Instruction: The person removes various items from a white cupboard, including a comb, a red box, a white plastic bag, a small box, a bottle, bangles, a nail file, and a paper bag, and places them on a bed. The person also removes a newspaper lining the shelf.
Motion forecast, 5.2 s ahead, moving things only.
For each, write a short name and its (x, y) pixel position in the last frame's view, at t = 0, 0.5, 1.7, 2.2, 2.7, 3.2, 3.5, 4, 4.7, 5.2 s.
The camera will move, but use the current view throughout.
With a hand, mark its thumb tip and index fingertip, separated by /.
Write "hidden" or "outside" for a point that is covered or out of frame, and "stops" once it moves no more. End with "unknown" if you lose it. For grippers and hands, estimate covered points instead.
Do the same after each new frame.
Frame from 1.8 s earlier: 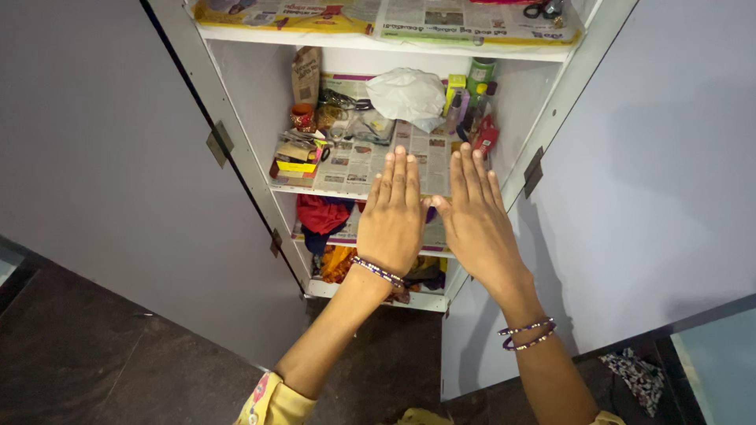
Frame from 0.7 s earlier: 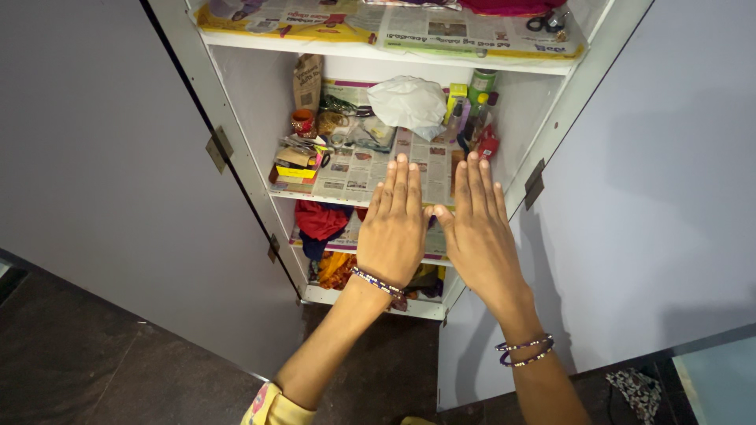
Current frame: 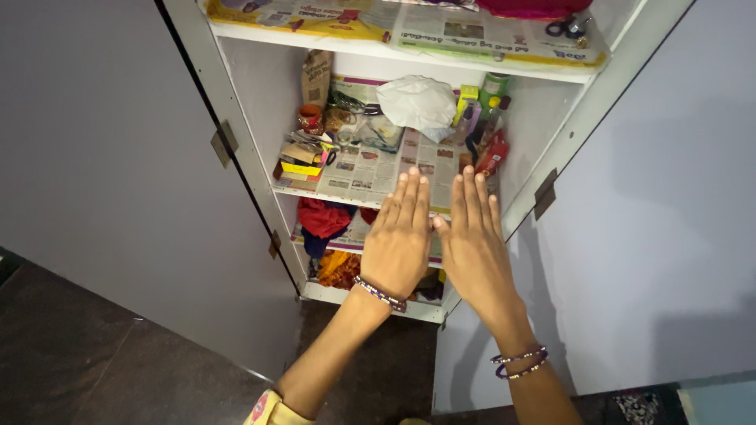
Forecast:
small red box: (493, 152) (493, 152) (493, 152) (493, 152) (493, 152) (475, 155) (467, 156) (400, 198) (389, 213) (396, 212)
bunch of combs and wooden spoon: (465, 161) (465, 161) (465, 161) (465, 161) (465, 161) (465, 161) (465, 161) (465, 161) (452, 153) (452, 162)
left hand: (428, 221)/(419, 177) (397, 215)/(394, 172) (213, 172)/(207, 137) (277, 180)/(277, 147) (369, 166)/(375, 144) (388, 205)/(397, 179) (391, 188)/(395, 173) (399, 169)/(394, 136) (391, 171)/(379, 146) (395, 170)/(384, 148)
right hand: (439, 219)/(462, 178) (407, 211)/(431, 170) (298, 186)/(332, 151) (344, 194)/(368, 164) (423, 171)/(438, 150) (458, 126)/(473, 128) (456, 117)/(463, 108) (405, 164)/(408, 149) (442, 165)/(468, 152) (438, 173)/(464, 172)

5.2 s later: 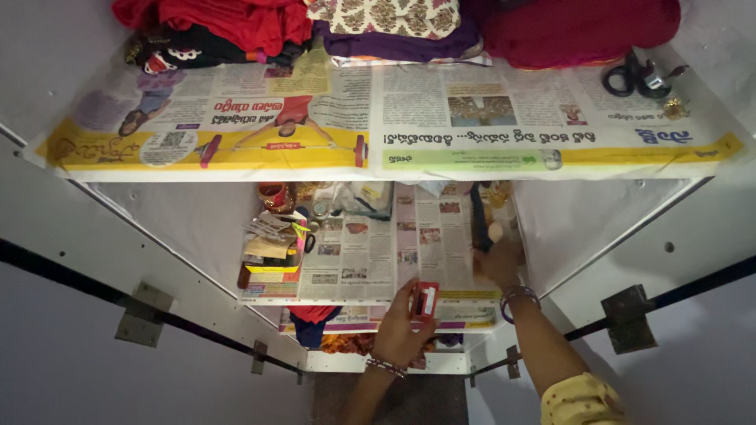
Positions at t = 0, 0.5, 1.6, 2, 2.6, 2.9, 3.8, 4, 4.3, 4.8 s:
small red box: (424, 301) (420, 301) (397, 298) (393, 302) (360, 363) outside outside outside outside outside
bunch of combs and wooden spoon: (486, 230) (475, 252) (445, 243) (421, 247) (398, 306) (348, 415) outside outside outside outside
left hand: (436, 325)/(413, 281) (432, 324)/(410, 280) (412, 318)/(381, 283) (411, 322)/(376, 288) (375, 393)/(331, 358) outside outside outside outside outside
right hand: (472, 253)/(503, 246) (478, 259)/(485, 259) (445, 252)/(448, 254) (414, 260)/(427, 254) (389, 341)/(387, 324) outside outside outside outside outside

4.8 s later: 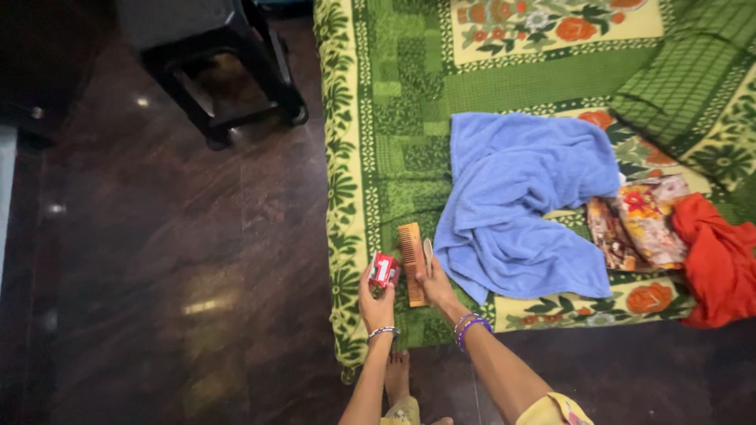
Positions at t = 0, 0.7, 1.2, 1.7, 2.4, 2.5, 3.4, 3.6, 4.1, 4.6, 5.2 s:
small red box: (383, 270) (379, 265) (389, 276) (396, 327) stops
bunch of combs and wooden spoon: (413, 264) (434, 332) stops
light blue towel: (526, 207) (513, 195) (484, 191) (369, 143) (235, 86) stops
left hand: (391, 284)/(370, 266) (388, 278)/(366, 271) (403, 286)/(385, 277) (424, 324)/(409, 313) (376, 355)/(367, 344) (366, 360)/(356, 346) outside outside outside outside outside
right hand: (416, 273)/(422, 250) (492, 200)/(526, 226) (483, 175)/(483, 169) unknown

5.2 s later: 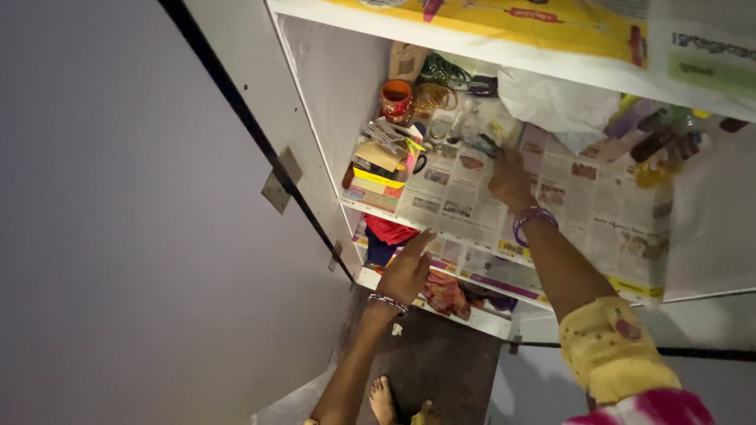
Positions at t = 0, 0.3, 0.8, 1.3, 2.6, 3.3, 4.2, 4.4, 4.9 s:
clear and black plastic packet: (494, 130) (484, 150) (495, 201) (488, 220) outside outside outside stops
left hand: (427, 255)/(430, 233) (435, 242)/(432, 223) (461, 222)/(451, 224) (461, 238)/(453, 232) outside outside outside outside outside
right hand: (497, 175)/(496, 150) (489, 208)/(486, 179) (473, 266)/(468, 237) (476, 273)/(465, 261) outside outside outside outside outside

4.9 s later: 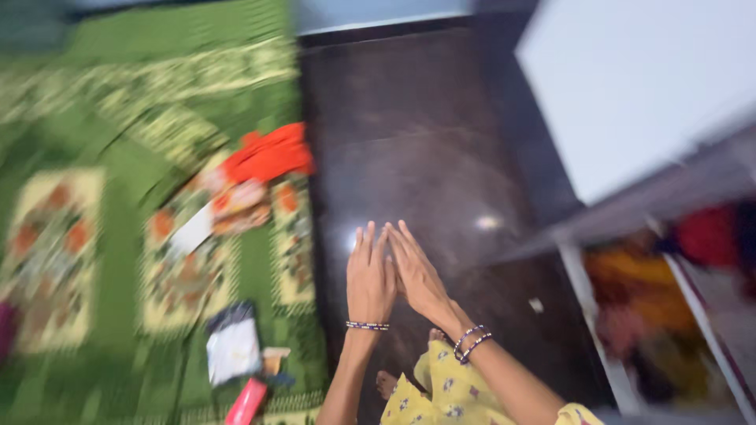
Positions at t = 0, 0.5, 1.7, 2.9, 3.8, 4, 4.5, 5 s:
left hand: (385, 261)/(381, 233) (664, 301)/(689, 284) outside outside outside outside outside outside
right hand: (391, 266)/(388, 233) (684, 287)/(707, 267) outside outside outside outside outside outside

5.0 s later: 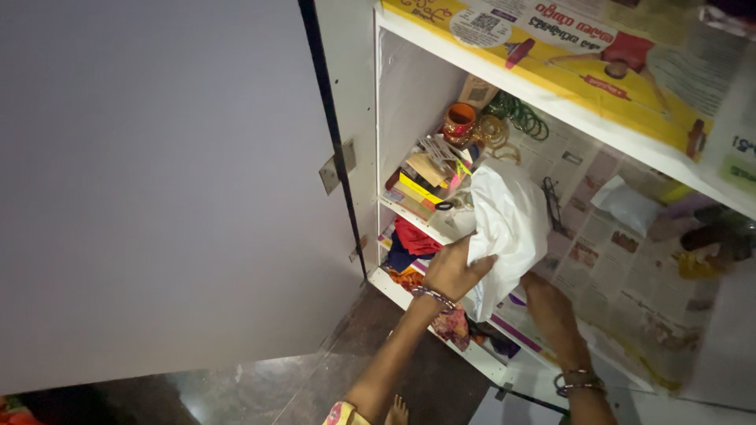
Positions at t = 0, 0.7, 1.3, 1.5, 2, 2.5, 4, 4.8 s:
white plastic bag: (507, 233) (505, 238) (498, 237) (497, 237) (491, 249) outside outside outside
left hand: (494, 258)/(483, 235) (493, 263)/(476, 239) (488, 262)/(473, 236) (485, 262)/(468, 233) (485, 272)/(474, 248) outside/(353, 398) outside outside
right hand: (528, 285)/(521, 276) (470, 280)/(468, 265) (507, 263)/(509, 253) (519, 258)/(520, 249) (507, 273)/(515, 261) (377, 389)/(381, 358) outside outside

